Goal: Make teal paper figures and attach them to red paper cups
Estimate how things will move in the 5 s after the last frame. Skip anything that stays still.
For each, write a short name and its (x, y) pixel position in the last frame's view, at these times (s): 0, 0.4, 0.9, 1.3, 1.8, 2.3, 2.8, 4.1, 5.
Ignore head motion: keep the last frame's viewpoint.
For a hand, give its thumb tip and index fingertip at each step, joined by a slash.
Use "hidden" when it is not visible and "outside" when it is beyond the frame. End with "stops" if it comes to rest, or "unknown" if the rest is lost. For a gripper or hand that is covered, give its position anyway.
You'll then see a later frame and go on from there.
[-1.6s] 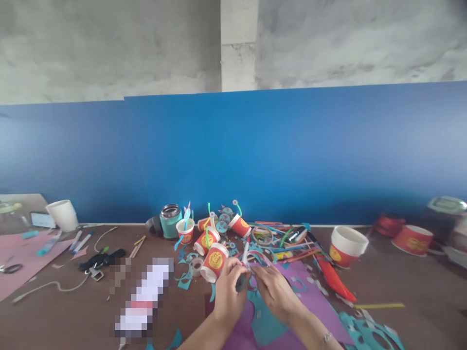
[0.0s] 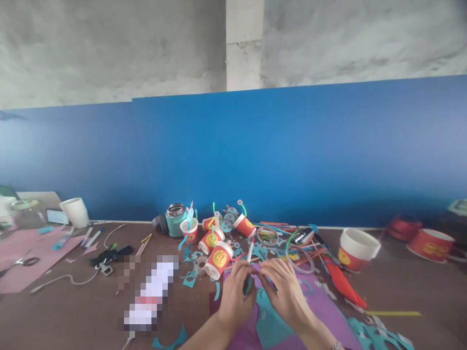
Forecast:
red paper cup with straw arms: (218, 261) (217, 257) (228, 256) (241, 268) (241, 268) (243, 270) (243, 270) (257, 285) (262, 280)
teal paper circle with drawn face: (247, 284) (230, 263) (220, 268) (230, 280) (230, 280) (232, 282) (232, 281) (244, 256) (241, 254)
left hand: (251, 282)/(259, 275) (236, 259)/(231, 242) (228, 268)/(218, 249) (241, 278)/(231, 258) (243, 279)/(233, 260) (245, 281)/(235, 262) (245, 280)/(234, 261) (256, 258)/(256, 258) (259, 251)/(254, 252)
right hand: (261, 274)/(258, 276) (269, 270)/(268, 272) (272, 258)/(272, 263) (260, 243)/(258, 247) (262, 245)/(263, 254) (261, 245)/(261, 250) (259, 245)/(263, 235) (265, 248)/(257, 240) (267, 246)/(265, 248)

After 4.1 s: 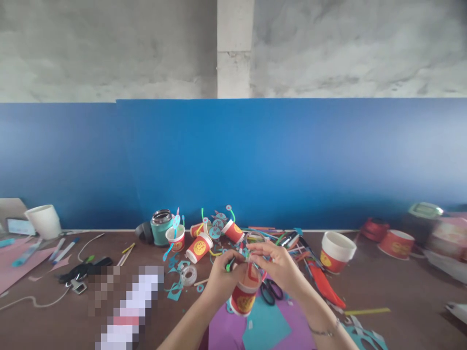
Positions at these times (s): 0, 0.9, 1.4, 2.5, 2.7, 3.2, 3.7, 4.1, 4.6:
red paper cup with straw arms: (244, 294) (249, 288) (244, 275) (245, 285) (246, 282) (244, 274) (247, 290) (244, 289) (243, 290)
teal paper circle with drawn face: (232, 263) (229, 261) (233, 267) (231, 262) (233, 263) (241, 271) (245, 243) (240, 248) (239, 248)
left hand: (244, 265)/(244, 265) (247, 258)/(242, 259) (237, 261)/(241, 262) (238, 263)/(241, 260) (239, 264)/(236, 247) (240, 267)/(244, 252) (244, 258)/(246, 256) (243, 263)/(247, 256) (245, 254)/(245, 252)
right hand: (252, 254)/(245, 247) (254, 252)/(252, 255) (248, 255)/(246, 263) (266, 245)/(266, 252) (272, 247)/(267, 246) (243, 266)/(247, 277) (252, 249)/(252, 254) (247, 252)/(248, 258) (247, 253)/(249, 262)

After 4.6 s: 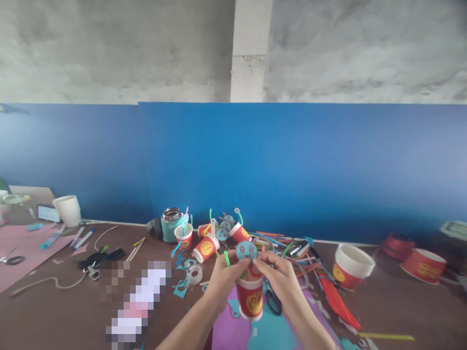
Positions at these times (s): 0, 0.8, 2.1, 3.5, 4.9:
red paper cup with straw arms: (250, 295) (250, 306) (248, 296) (247, 292) (237, 285)
teal paper circle with drawn face: (247, 252) (251, 259) (244, 255) (237, 248) (233, 248)
left hand: (254, 258)/(254, 256) (261, 266)/(261, 271) (250, 255)/(252, 260) (244, 250)/(243, 250) (237, 248)/(235, 249)
right hand: (255, 257)/(257, 267) (258, 254)/(260, 267) (266, 245)/(268, 234) (239, 283)/(242, 265) unknown

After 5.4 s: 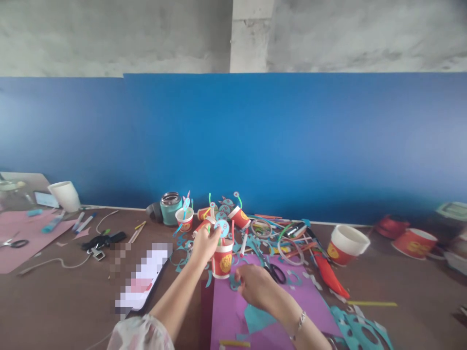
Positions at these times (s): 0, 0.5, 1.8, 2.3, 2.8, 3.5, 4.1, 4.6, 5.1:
red paper cup with straw arms: (223, 259) (223, 250) (200, 268) stops
teal paper circle with drawn face: (222, 228) (218, 227) (171, 273) stops
small teal paper cutout: (235, 284) (236, 285) (246, 278) (245, 276) (246, 278) (245, 278) (247, 275) (247, 268) hidden
left hand: (221, 229)/(220, 232) (215, 232)/(210, 220) (235, 281)/(240, 279) (239, 283)/(241, 271) (242, 285)/(242, 278) (237, 291)/(240, 281) (234, 287)/(244, 283) (236, 280)/(244, 279) (247, 261)/(249, 256)
right hand: (245, 288)/(236, 283) (241, 293)/(230, 283) (257, 276)/(247, 270) (255, 276)/(246, 269) (255, 277)/(245, 270) (257, 277)/(247, 272) (258, 277)/(245, 269) (261, 271)/(249, 263) (289, 255)/(283, 253)

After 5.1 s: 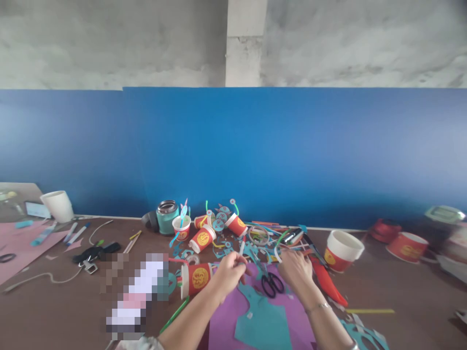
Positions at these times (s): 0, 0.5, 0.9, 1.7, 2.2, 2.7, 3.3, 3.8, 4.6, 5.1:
thin white tape roll: (287, 251) (253, 248) (252, 247) (248, 246) (253, 254) (277, 254) (281, 262) stops
small teal paper cutout: hidden hidden hidden hidden hidden hidden (256, 256) (254, 257) (247, 249) (251, 250)
left hand: (244, 269)/(246, 264) (236, 257)/(245, 253) (244, 264)/(252, 245) (240, 252)/(243, 256) (242, 249)/(242, 258) (235, 240)/(237, 246) (228, 236)/(235, 236) (239, 240)/(242, 246) (244, 247)/(249, 248) (251, 253)/(253, 244)
right hand: (286, 262)/(280, 260) (249, 251)/(248, 257) (252, 254)/(246, 249) (246, 253)/(237, 255) (244, 252)/(237, 257) (272, 257)/(265, 256) (251, 250)/(248, 252) (249, 252)/(247, 241) (247, 248)/(246, 253) (250, 250)/(249, 252)

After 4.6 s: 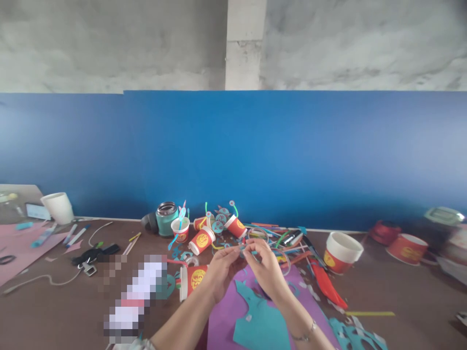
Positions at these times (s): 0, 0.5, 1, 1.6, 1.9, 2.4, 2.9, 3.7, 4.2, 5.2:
small teal paper cutout: (245, 251) (249, 251) (245, 251) (244, 248) (242, 247) (242, 247) (243, 248) (246, 249) (243, 249) (234, 258)
left hand: (242, 248)/(247, 249) (249, 255)/(252, 246) (246, 250)/(242, 254) (245, 252)/(244, 259) (240, 250)/(240, 257) (240, 254)/(244, 260) (239, 256)/(244, 261) (239, 257)/(243, 263) (239, 259)/(241, 266) (194, 248)/(202, 245)
right hand: (246, 250)/(244, 255) (249, 252)/(248, 254) (245, 250)/(244, 256) (248, 247)/(245, 252) (249, 247)/(247, 246) (246, 251)/(243, 257) (248, 253)/(243, 257) (254, 249)/(251, 255) (244, 249)/(249, 264) (236, 260)/(238, 266)

